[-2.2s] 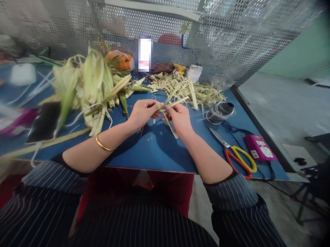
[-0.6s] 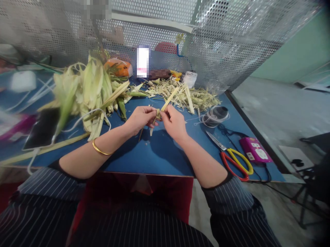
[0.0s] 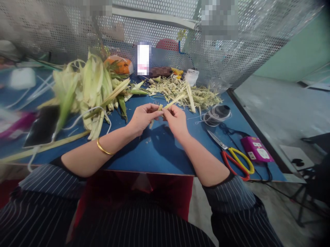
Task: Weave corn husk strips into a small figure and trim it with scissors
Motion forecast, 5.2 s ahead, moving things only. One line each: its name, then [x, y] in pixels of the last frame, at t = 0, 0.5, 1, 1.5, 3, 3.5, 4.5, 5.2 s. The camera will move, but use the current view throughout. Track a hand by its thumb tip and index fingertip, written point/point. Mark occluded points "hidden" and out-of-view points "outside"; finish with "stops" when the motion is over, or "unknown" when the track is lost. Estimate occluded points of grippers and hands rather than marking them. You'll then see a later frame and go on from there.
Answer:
woven corn husk strips: [161, 109] [156, 105] [159, 108] [160, 107] [163, 113] [164, 114] [166, 122] [159, 112]
left hand: [165, 114]/[162, 112] [159, 107]/[157, 107] [161, 110]/[158, 110] [160, 109]/[159, 109] [160, 115]/[163, 115] [164, 120]/[166, 120] [168, 125]/[166, 128] [163, 114]/[159, 115]
right hand: [162, 109]/[167, 116] [163, 114]/[164, 108] [167, 104]/[165, 105] [164, 110]/[164, 116] [162, 108]/[165, 112] [163, 112]/[167, 116] [172, 98]/[174, 107] [165, 113]/[166, 117]

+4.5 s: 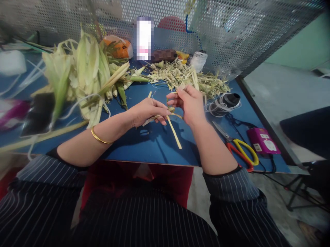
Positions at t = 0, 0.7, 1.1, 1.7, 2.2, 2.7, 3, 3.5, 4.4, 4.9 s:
woven corn husk strips: [169, 111] [162, 101] [157, 96] [156, 96] [157, 96] [157, 96] [158, 98] [162, 103] [164, 111] [168, 112]
left hand: [171, 114]/[169, 117] [166, 102]/[161, 104] [162, 98]/[158, 100] [164, 95]/[159, 99] [162, 93]/[158, 97] [163, 95]/[159, 96] [163, 95]/[159, 96] [168, 104]/[163, 105] [169, 114]/[165, 116] [171, 110]/[168, 115]
right hand: [176, 84]/[178, 94] [168, 102]/[169, 106] [162, 105]/[158, 104] [151, 117]/[152, 122] [151, 117]/[146, 115] [163, 100]/[165, 106] [161, 99]/[164, 110] [168, 92]/[170, 99] [160, 102]/[163, 105] [169, 92]/[168, 97]

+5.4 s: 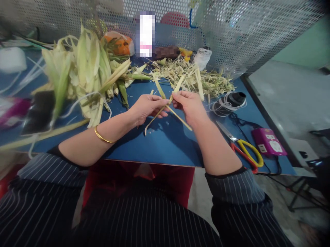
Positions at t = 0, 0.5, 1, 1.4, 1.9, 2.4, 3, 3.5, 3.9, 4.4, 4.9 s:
woven corn husk strips: [168, 104] [168, 107] [167, 101] [164, 95] [162, 94] [165, 89] [170, 85] [166, 90] [165, 90] [161, 93] [162, 97]
left hand: [171, 101]/[168, 106] [174, 112]/[169, 114] [170, 102]/[168, 104] [167, 98]/[165, 96] [165, 98]/[162, 93] [162, 91]/[164, 91] [158, 78]/[159, 86] [165, 88]/[164, 93] [165, 90]/[168, 94] [166, 95]/[164, 94] [168, 100]/[168, 102]
right hand: [170, 91]/[174, 101] [169, 95]/[171, 99] [174, 91]/[174, 97] [161, 105]/[163, 112] [161, 106]/[162, 113] [171, 95]/[171, 101] [183, 87]/[179, 92] [172, 94]/[169, 97] [174, 93]/[170, 93] [167, 102]/[169, 105] [174, 92]/[172, 100]

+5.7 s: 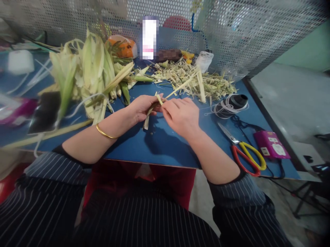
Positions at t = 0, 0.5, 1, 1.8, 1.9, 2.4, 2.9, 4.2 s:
woven corn husk strips: [158, 100] [156, 98] [159, 100] [166, 102] [167, 102] [163, 96] [164, 97] [159, 96]
left hand: [167, 97]/[165, 101] [161, 89]/[163, 91] [164, 94]/[167, 98] [170, 102]/[174, 102] [169, 104]/[175, 102] [168, 99]/[167, 97] [166, 102]/[165, 101] [165, 96]/[163, 98]
right hand: [165, 106]/[164, 111] [164, 105]/[163, 109] [155, 115]/[152, 116] [172, 100]/[173, 102] [173, 100]/[174, 101] [170, 98]/[171, 104] [166, 102]/[164, 102] [165, 105]/[166, 111]

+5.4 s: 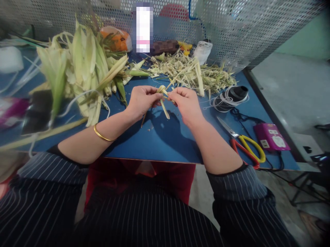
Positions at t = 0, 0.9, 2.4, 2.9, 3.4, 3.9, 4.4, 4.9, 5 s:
woven corn husk strips: [163, 93] [168, 104] [165, 97] [153, 85] [153, 88] [153, 86] [158, 92] [160, 94] [161, 94]
left hand: [165, 95]/[162, 96] [163, 108]/[166, 110] [167, 101]/[165, 105] [161, 82]/[158, 90] [159, 83]/[158, 88] [159, 83]/[160, 86] [162, 87]/[162, 94] [165, 93]/[163, 98] [164, 93]/[163, 98]
right hand: [167, 92]/[170, 101] [169, 91]/[173, 99] [171, 87]/[170, 92] [152, 101]/[152, 105] [145, 113]/[145, 119] [147, 107]/[149, 118] [166, 90]/[168, 91] [173, 87]/[173, 92] [173, 86]/[174, 91]

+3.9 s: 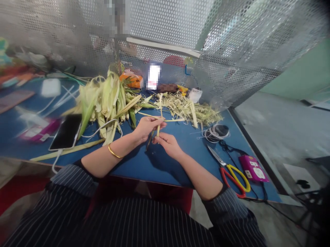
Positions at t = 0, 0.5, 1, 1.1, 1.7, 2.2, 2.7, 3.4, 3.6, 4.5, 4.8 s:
woven corn husk strips: [160, 121] [163, 125] [165, 127] [166, 127] [167, 129] [169, 132] [168, 135] [169, 131] [165, 125] stops
left hand: [165, 120]/[165, 121] [167, 122]/[166, 127] [168, 126]/[167, 130] [168, 127]/[167, 130] [169, 126]/[170, 133] [170, 133]/[168, 137] [171, 138]/[165, 144] [169, 128]/[170, 135] [166, 120]/[167, 127] [167, 124]/[169, 122] [167, 126]/[168, 124]
right hand: [155, 137]/[155, 145] [170, 125]/[170, 125] [174, 123]/[174, 126] [175, 123]/[175, 126] [171, 124]/[170, 129] [172, 124]/[170, 128] [166, 129]/[168, 133] [180, 121]/[177, 120] [180, 119]/[174, 125] [166, 130]/[167, 132] [164, 132]/[165, 137]

